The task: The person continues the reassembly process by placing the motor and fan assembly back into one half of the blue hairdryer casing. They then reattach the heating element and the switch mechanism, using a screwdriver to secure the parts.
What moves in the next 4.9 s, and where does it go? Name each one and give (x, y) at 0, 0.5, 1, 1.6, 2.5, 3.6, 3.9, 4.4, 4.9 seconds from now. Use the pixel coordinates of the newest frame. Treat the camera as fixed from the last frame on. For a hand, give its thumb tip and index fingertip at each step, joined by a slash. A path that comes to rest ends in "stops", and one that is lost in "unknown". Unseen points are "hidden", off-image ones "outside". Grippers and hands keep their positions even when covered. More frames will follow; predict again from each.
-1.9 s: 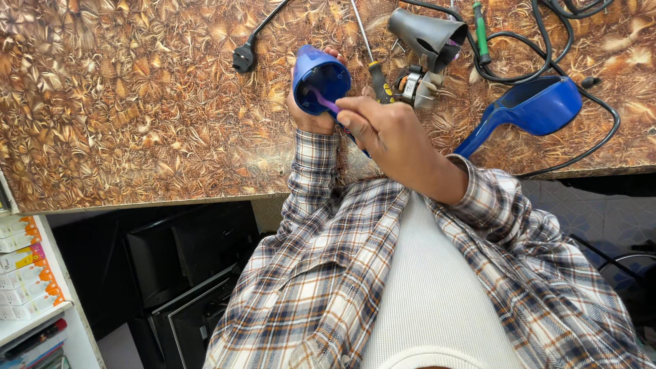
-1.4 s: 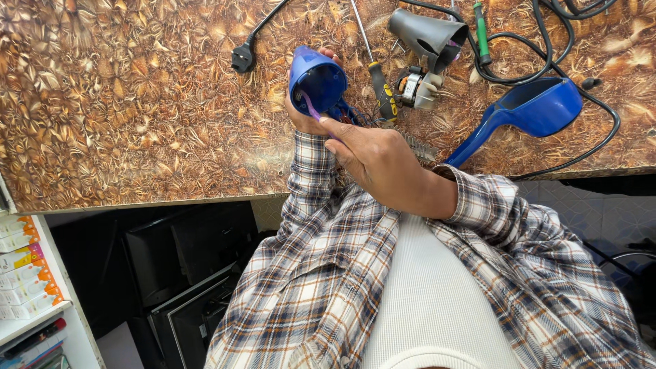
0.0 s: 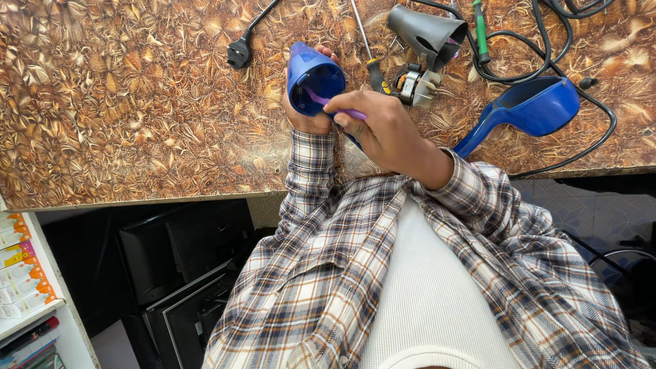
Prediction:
purple toothbrush: (330, 105) (333, 105) (315, 105) (317, 107) (319, 110) (321, 136) (321, 138) (314, 119) (307, 119)
right hand: (340, 124)/(329, 113) (334, 124)/(323, 102) (321, 139)/(314, 124) (333, 119)/(311, 100) (332, 144)/(324, 131) (327, 182)/(317, 164) (330, 180)/(315, 162) (330, 159)/(318, 137) (316, 155)/(312, 145)

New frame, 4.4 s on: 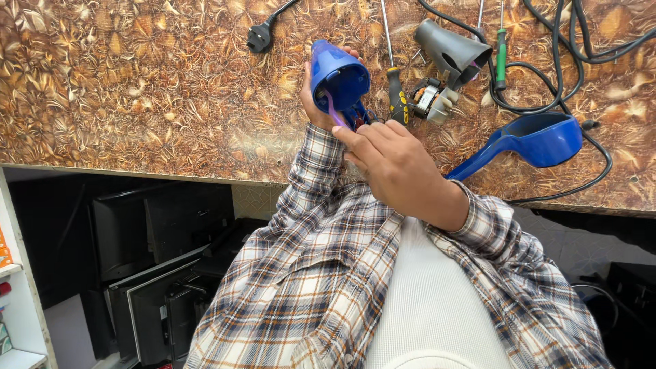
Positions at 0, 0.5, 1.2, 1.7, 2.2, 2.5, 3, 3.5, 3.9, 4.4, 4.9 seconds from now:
purple toothbrush: (337, 119) (330, 117) (330, 96) (346, 132) (357, 120) (378, 105) (358, 114) (369, 115) (368, 109) (360, 92) (355, 79)
left hand: (306, 67)/(346, 56) (306, 69)/(345, 57) (336, 86)/(309, 74) (306, 70)/(345, 59) (308, 69)/(348, 56) (306, 69)/(346, 53) (307, 68)/(346, 54) (308, 68)/(349, 54) (309, 64)/(336, 50) (310, 67)/(341, 53) (313, 64)/(340, 59)
right hand: (347, 161)/(338, 137) (333, 155)/(331, 144) (340, 140)/(337, 138) (352, 166)/(351, 164) (361, 144)/(360, 103) (394, 132)/(376, 123) (366, 144)/(358, 137) (370, 152)/(376, 159) (372, 144)/(376, 148) (367, 120)/(364, 125) (372, 111)/(360, 89)

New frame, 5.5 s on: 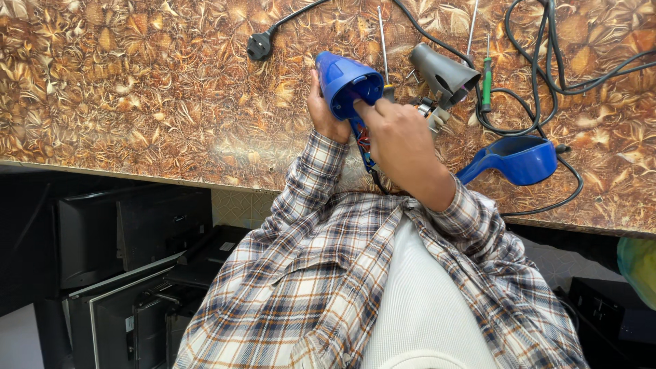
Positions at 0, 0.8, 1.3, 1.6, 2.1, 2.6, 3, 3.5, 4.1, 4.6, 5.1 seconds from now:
purple toothbrush: (355, 96) (354, 97) (348, 102) (344, 105) hidden hidden hidden hidden hidden hidden hidden
left hand: (313, 75)/(345, 65) (312, 75)/(346, 65) (311, 74)/(346, 67) (312, 75)/(350, 66) (313, 76)/(358, 69) stops
right hand: (377, 130)/(356, 107) (374, 133)/(358, 107) (370, 125)/(350, 106) (354, 135)/(352, 114) (363, 125)/(353, 111) (345, 117)/(347, 116) (354, 103)/(349, 98) (340, 125)/(341, 95) (359, 127)/(347, 97) (355, 136)/(341, 111) (361, 126)/(352, 97)

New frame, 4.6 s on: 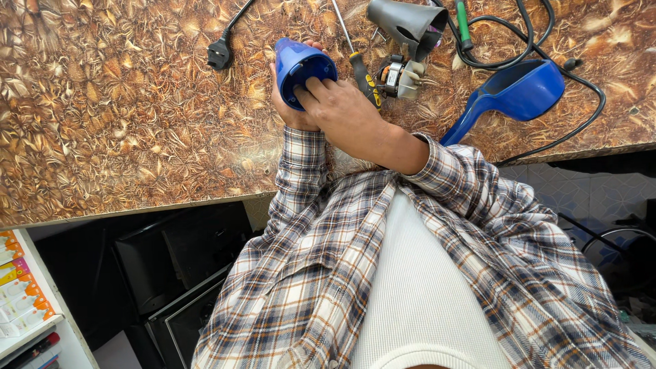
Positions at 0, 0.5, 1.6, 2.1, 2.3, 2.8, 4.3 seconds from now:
blue hairdryer body with wired parts: (303, 72) (301, 72) (304, 73) (318, 64) (312, 66) (305, 72) (302, 48)
purple toothbrush: hidden hidden hidden (329, 91) (336, 95) (342, 87) (383, 64)
left hand: (273, 67)/(309, 49) (272, 69)/(306, 52) (270, 67)/(308, 47) (273, 57)/(301, 46) (273, 56)/(303, 47) (274, 91)/(326, 71) (315, 87)/(335, 68)
right hand: (324, 120)/(300, 99) (324, 108)/(304, 81) (327, 104)/(308, 86) (349, 103)/(329, 85) (362, 108)/(343, 90) (374, 99)/(353, 82) (439, 98)/(424, 77)

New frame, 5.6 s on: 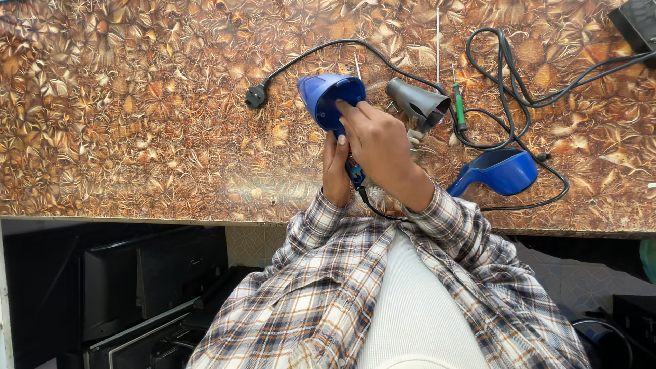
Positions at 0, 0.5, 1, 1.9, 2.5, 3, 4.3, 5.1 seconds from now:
blue hairdryer body with wired parts: (332, 103) (321, 111) (332, 108) (337, 108) (341, 105) (333, 105) (319, 97) (320, 112)
purple toothbrush: hidden (364, 112) (382, 75) (385, 80) (391, 69) (442, 45) (427, 56) (441, 70)
left hand: (341, 141)/(345, 122) (326, 141)/(345, 130) (342, 147)/(358, 146) (337, 148)/(359, 147) (340, 145)/(361, 145) (329, 145)/(350, 138) (330, 129)/(342, 135) (322, 139)/(342, 122)
right hand: (343, 123)/(340, 112) (402, 121)/(383, 114) (409, 83)/(396, 79) (414, 76)/(399, 80) (432, 68)/(415, 67) (481, 71)/(467, 58) (468, 82)/(456, 69) (458, 104)/(452, 79)

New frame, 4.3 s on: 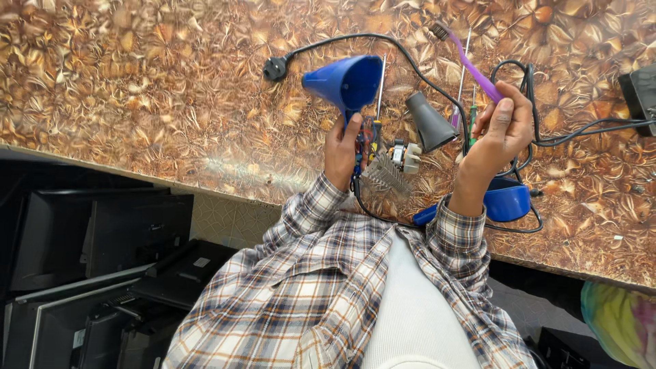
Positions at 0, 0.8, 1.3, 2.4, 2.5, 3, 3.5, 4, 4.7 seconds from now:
blue hairdryer body with wired parts: (346, 86) (342, 101) (347, 100) (330, 104) (326, 108) (313, 115) stops
purple toothbrush: (475, 72) (476, 89) (479, 90) (489, 91) (484, 89) (504, 89) (423, 133) (447, 123) (444, 130)
grey conical sleeve: (429, 122) (429, 122) (435, 122) (402, 141) (408, 141) (407, 135) (397, 134) (393, 135) (397, 148)
left hand: (358, 121)/(366, 129) (346, 129)/(367, 117) (350, 129)/(372, 123) (404, 150)/(400, 124) (414, 151)/(406, 121) (419, 149)/(413, 122) (416, 137)/(399, 131) (412, 129)/(402, 132) (414, 141)/(416, 143)
right hand: (508, 106)/(499, 92) (484, 125)/(485, 100) (460, 142)/(459, 131) (477, 136)/(473, 118) (478, 133)/(487, 116) (481, 106)/(489, 106) (430, 151)/(438, 160) (457, 141)/(453, 159) (450, 148)/(448, 167)

